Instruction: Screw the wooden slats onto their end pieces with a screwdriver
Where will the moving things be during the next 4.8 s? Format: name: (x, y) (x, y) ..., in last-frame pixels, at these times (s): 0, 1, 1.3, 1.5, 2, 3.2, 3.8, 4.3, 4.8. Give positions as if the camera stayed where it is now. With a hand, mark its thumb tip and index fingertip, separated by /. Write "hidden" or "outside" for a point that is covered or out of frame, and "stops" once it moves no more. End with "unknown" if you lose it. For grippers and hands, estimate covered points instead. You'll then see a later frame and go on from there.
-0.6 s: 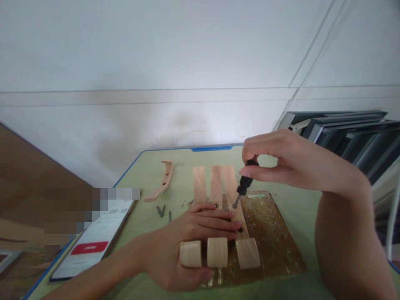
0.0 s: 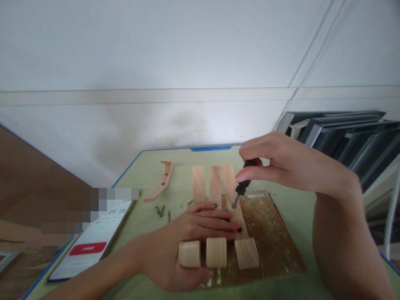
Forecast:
right hand: (236, 176)/(264, 171) (243, 177)/(241, 174) (259, 175)/(239, 175) (257, 175)/(239, 172) (254, 183)/(242, 180) (238, 174)/(268, 169) (234, 182)/(237, 178) (252, 181)/(234, 178) (251, 182)/(237, 179)

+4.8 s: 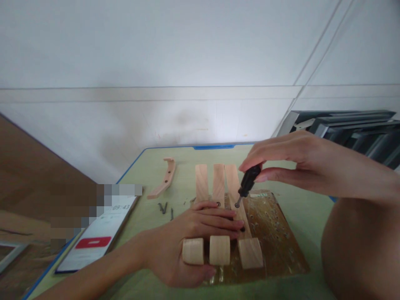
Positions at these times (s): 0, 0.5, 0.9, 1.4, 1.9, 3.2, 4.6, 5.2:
right hand: (257, 180)/(242, 177) (258, 182)/(252, 182) (251, 184)/(250, 178) (238, 180)/(269, 172) (241, 180)/(241, 180) (264, 183)/(249, 179) (241, 176)/(265, 176) (236, 175)/(260, 176)

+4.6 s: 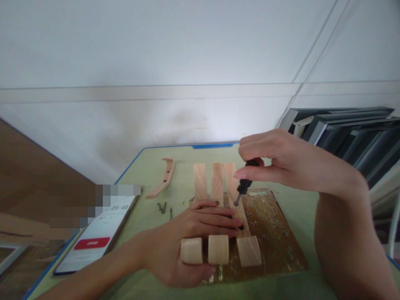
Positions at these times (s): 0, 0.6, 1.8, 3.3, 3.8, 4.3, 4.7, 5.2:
right hand: (237, 175)/(261, 175) (232, 174)/(256, 175) (262, 178)/(241, 178) (244, 173)/(254, 170) (229, 169)/(260, 167) (242, 184)/(238, 179) (262, 179)/(243, 179) (257, 184)/(251, 183)

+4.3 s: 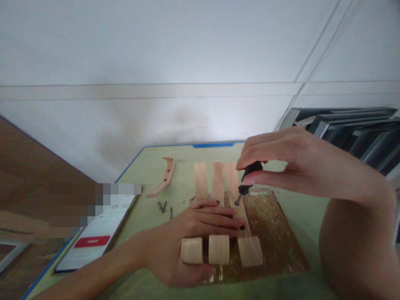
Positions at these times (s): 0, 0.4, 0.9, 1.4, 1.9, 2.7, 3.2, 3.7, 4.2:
right hand: (245, 183)/(241, 178) (267, 179)/(246, 179) (261, 184)/(255, 183) (255, 175)/(258, 176) (249, 172)/(268, 171) (237, 154)/(267, 165) (240, 186)/(261, 181) (249, 186)/(261, 180) (258, 177)/(251, 174)

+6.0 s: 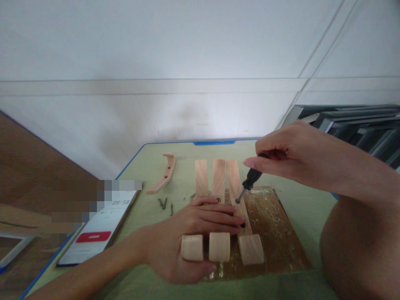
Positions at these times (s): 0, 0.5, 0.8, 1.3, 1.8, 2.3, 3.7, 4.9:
black-handled screwdriver: (253, 174) (249, 176) (248, 176) (251, 177) (250, 178) (252, 178) (247, 174) (293, 122)
left hand: (212, 277)/(246, 236) (211, 279)/(245, 235) (210, 282)/(245, 237) (210, 282)/(245, 237) (207, 278)/(243, 235) (210, 276)/(245, 235) (211, 282)/(245, 237) outside/(237, 220)
right hand: (244, 164)/(283, 167) (236, 155)/(264, 166) (234, 164)/(271, 173) (242, 170)/(277, 174) (250, 180)/(256, 177) (247, 174)/(282, 172) (233, 160)/(264, 167) (272, 127)/(280, 125)

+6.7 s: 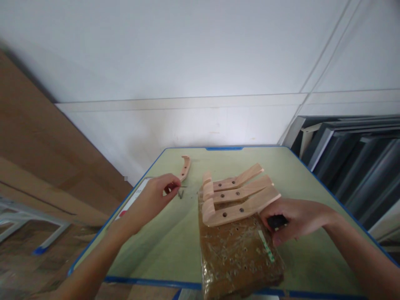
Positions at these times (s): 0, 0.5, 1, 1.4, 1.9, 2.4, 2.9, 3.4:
black-handled screwdriver: (277, 221) (306, 208) (279, 202) (278, 207) stops
brown taped block with wooden slats: (239, 231) (230, 222) (233, 216) stops
small metal screw: (182, 187) (215, 187) hidden hidden hidden hidden hidden hidden
left hand: (179, 188)/(179, 191) (211, 183)/(216, 185) (227, 197)/(226, 210) (224, 197)/(220, 209) (225, 197)/(218, 206) (220, 201)/(219, 212) (223, 202)/(223, 215) (224, 206)/(224, 217)
right hand: (277, 249)/(275, 239) (278, 210)/(269, 200) (263, 216)/(249, 200) (266, 207)/(251, 206) stops

